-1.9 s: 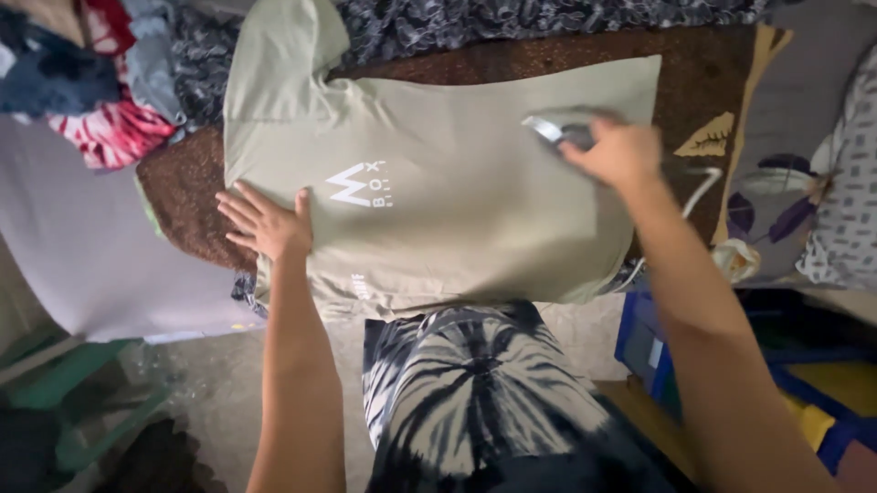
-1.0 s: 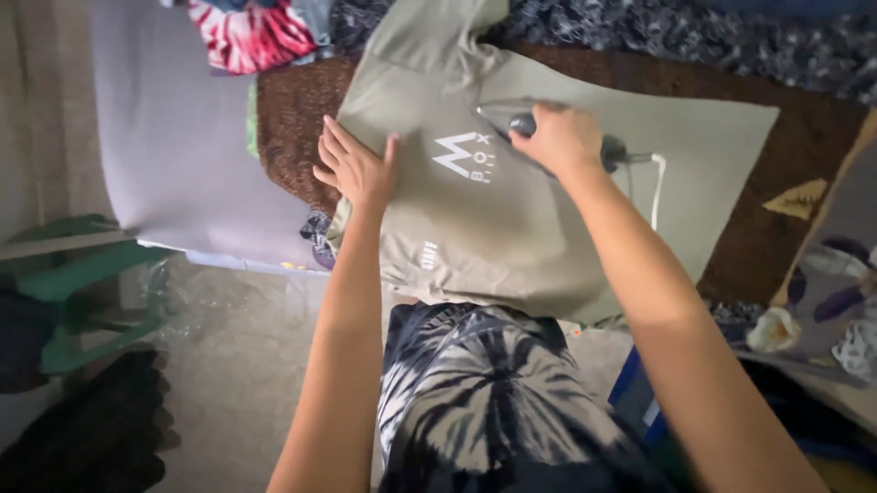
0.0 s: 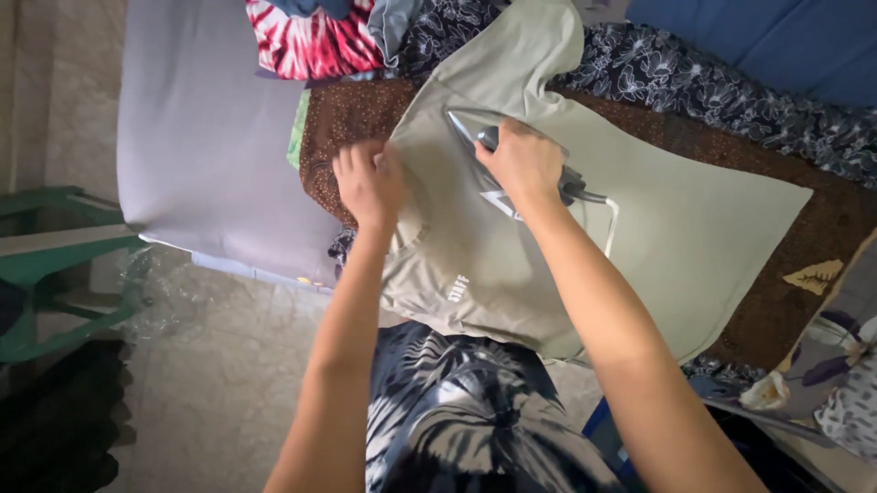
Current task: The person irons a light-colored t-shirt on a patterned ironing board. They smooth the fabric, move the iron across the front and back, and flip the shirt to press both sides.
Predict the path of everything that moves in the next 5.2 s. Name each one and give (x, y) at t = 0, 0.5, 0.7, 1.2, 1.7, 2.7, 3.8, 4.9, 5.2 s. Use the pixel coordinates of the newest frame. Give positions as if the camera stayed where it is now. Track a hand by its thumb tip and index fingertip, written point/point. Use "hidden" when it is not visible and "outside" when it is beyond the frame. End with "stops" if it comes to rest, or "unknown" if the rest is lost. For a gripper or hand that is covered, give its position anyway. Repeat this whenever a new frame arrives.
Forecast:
gray clothes iron: (510, 152) (478, 142) (465, 144) (441, 168) (460, 127) (455, 156) (459, 161) (527, 228) (553, 222)
light green t-shirt: (555, 219) (554, 220) (551, 223) (543, 222) (547, 216) (549, 214) (555, 216) (572, 227) (576, 231)
left hand: (386, 155)/(381, 149) (378, 162)/(382, 169) (371, 166)/(372, 173) (362, 186)/(362, 189) (380, 163)/(380, 169) (340, 158)/(355, 178) (378, 164)/(381, 165) (398, 162)/(393, 162) (399, 163)/(392, 161)
right hand: (478, 144)/(509, 141) (453, 133)/(482, 130) (441, 136)/(468, 130) (410, 168)/(436, 159) (442, 109)/(467, 109) (429, 153)/(455, 142) (441, 151)/(463, 148) (503, 220)/(533, 218) (528, 214)/(558, 214)

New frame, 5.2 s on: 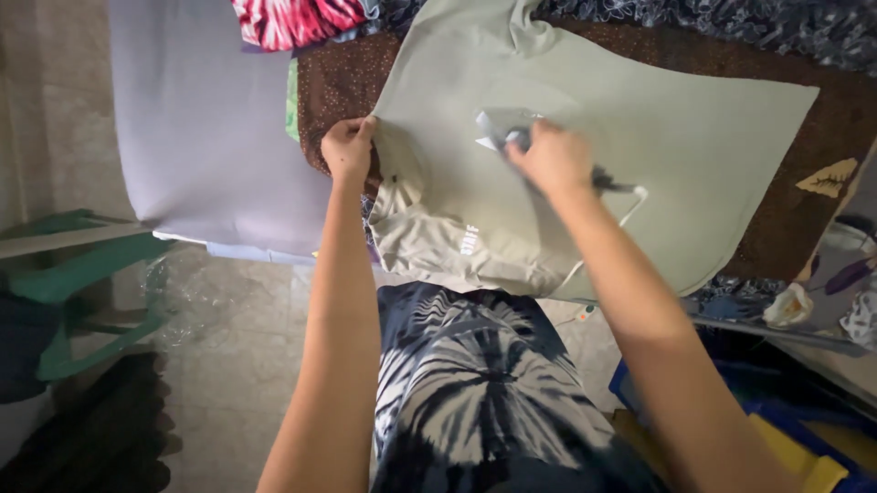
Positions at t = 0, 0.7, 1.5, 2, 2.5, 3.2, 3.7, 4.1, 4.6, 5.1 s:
gray clothes iron: (537, 151) (636, 192) (605, 56) (576, 56) (623, 69) (552, 110) (465, 85) (498, 92) (620, 87) (639, 164)
right hand: (511, 147)/(541, 141) (603, 192)/(640, 192) (577, 58)/(611, 40) (549, 81)/(579, 56) (594, 64)/(637, 55) (519, 104)/(549, 98) (440, 83)/(462, 72) (475, 90)/(497, 79) (601, 67)/(639, 66) (611, 167)/(645, 160)

